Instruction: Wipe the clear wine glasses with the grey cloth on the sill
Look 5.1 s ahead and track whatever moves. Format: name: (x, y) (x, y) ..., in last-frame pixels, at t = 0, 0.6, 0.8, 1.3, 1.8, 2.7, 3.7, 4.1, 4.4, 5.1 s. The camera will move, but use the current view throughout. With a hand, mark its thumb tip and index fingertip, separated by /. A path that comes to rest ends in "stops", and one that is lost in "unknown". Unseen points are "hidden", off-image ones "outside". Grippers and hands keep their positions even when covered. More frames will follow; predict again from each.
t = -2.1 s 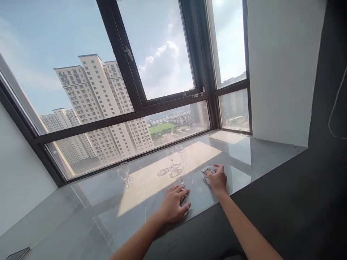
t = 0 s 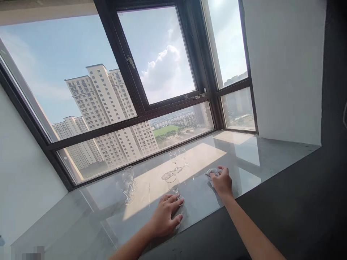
clear wine glass: (173, 183) (140, 179) (139, 174) stops
clear wine glass: (173, 159) (173, 159) (173, 159) (173, 159) (173, 159) (172, 171) (137, 183) stops
left hand: (182, 215)/(185, 198) (152, 189)/(149, 186) (152, 184)/(148, 182) (151, 182)/(147, 180) (168, 182)/(169, 178) (182, 193)/(182, 183) (151, 190)/(146, 187) (152, 189)/(151, 186) (180, 180)/(179, 173) (194, 171)/(191, 167)

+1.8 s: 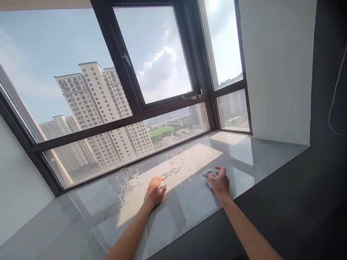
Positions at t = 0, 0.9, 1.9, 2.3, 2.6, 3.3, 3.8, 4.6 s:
clear wine glass: (170, 159) (168, 172) (132, 186) stops
clear wine glass: (178, 155) (178, 155) (178, 155) (178, 155) (178, 155) (180, 157) (160, 185) (129, 191)
left hand: (164, 185)/(165, 180) (179, 196)/(178, 185) (147, 193)/(141, 190) (148, 192)/(147, 189) (176, 182)/(175, 175) (191, 172)/(188, 167) (174, 214)/(172, 197) (145, 204)/(138, 198)

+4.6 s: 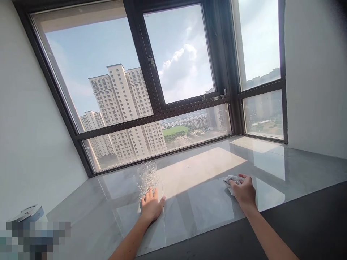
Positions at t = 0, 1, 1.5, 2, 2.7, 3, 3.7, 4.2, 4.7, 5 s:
grey cloth: (232, 181) (232, 181) (230, 181) (219, 181) (233, 174) (230, 177) (226, 178) (229, 173) (223, 178) (221, 177)
clear wine glass: (150, 182) (151, 181) (202, 174) (209, 180) (219, 183) (213, 174) (217, 181) (217, 181) (205, 178) (199, 172)
left hand: (163, 197)/(156, 190) (156, 189)/(156, 189) (196, 181)/(198, 186) (198, 180)/(200, 183) (211, 186)/(213, 185) (206, 181)/(209, 182) (210, 185)/(211, 185) (209, 186)/(211, 189) (212, 185)/(213, 186) (205, 179)/(205, 180)
right hand: (230, 178)/(238, 175) (229, 178)/(237, 174) (229, 179)/(235, 174) (221, 183)/(221, 172) (230, 173)/(235, 164) (228, 175)/(233, 166) (229, 178)/(230, 166) (230, 173)/(233, 165) (221, 177)/(226, 169) (220, 177)/(225, 168)

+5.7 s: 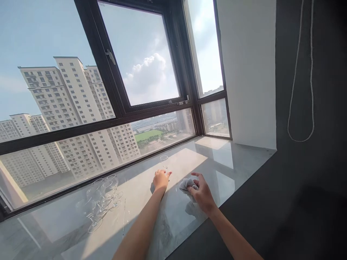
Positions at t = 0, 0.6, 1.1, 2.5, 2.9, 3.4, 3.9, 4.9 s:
grey cloth: (188, 185) (185, 188) (185, 187) (193, 176) (194, 177) (189, 184) (195, 179) (184, 184)
clear wine glass: (106, 199) (106, 199) (104, 206) (186, 184) (181, 181) (183, 186) (186, 183) (170, 182)
left hand: (170, 173)/(168, 176) (93, 222)/(70, 221) (108, 220)/(109, 217) (176, 190)/(182, 187) (173, 188)/(177, 186) (174, 190)/(179, 186) (178, 189)/(182, 188) (174, 187)/(175, 187)
right hand: (188, 185)/(191, 175) (185, 187)/(187, 176) (184, 187)/(187, 176) (193, 177)/(195, 167) (193, 179)/(195, 169) (190, 185)/(188, 171) (195, 176)/(197, 164) (186, 182)/(196, 162)

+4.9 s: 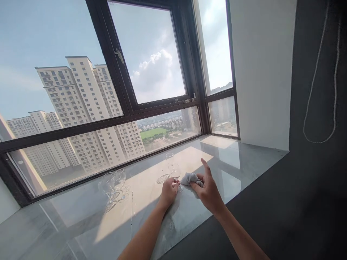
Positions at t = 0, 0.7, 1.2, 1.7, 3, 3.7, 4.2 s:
grey cloth: (190, 180) (194, 177) (193, 179) (191, 180) (186, 193) (177, 194) (189, 184)
clear wine glass: hidden hidden hidden hidden (122, 180) (165, 198) (168, 195)
clear wine glass: (175, 178) (170, 165) stops
left hand: (179, 183)/(180, 183) (178, 173)/(177, 171) (179, 171)/(174, 168) (162, 183)/(163, 180) (131, 185)/(128, 181) (166, 198)/(168, 197) (167, 197)/(168, 198)
right hand: (192, 178)/(202, 159) (195, 176)/(204, 158) (194, 178)/(202, 159) (192, 179)/(199, 161) (187, 191)/(189, 174) (181, 193)/(177, 176) (186, 184)/(190, 171)

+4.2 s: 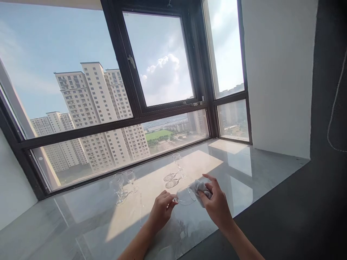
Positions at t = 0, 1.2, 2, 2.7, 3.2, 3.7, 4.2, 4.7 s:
grey cloth: (200, 188) (203, 188) (195, 190) (192, 194) (203, 191) (205, 188) (194, 193) (191, 202)
clear wine glass: (184, 198) (180, 192) (163, 183) (169, 189) (179, 180) (186, 172) stops
left hand: (176, 201)/(178, 202) (179, 198)/(178, 206) (175, 193)/(172, 193) (181, 197)/(179, 197) unknown
right hand: (198, 188)/(201, 176) (203, 185)/(201, 174) (194, 192)/(196, 173) (192, 199)/(190, 175) (206, 210)/(197, 185) (206, 197)/(202, 169) (195, 199)/(191, 175) (195, 204)/(189, 185)

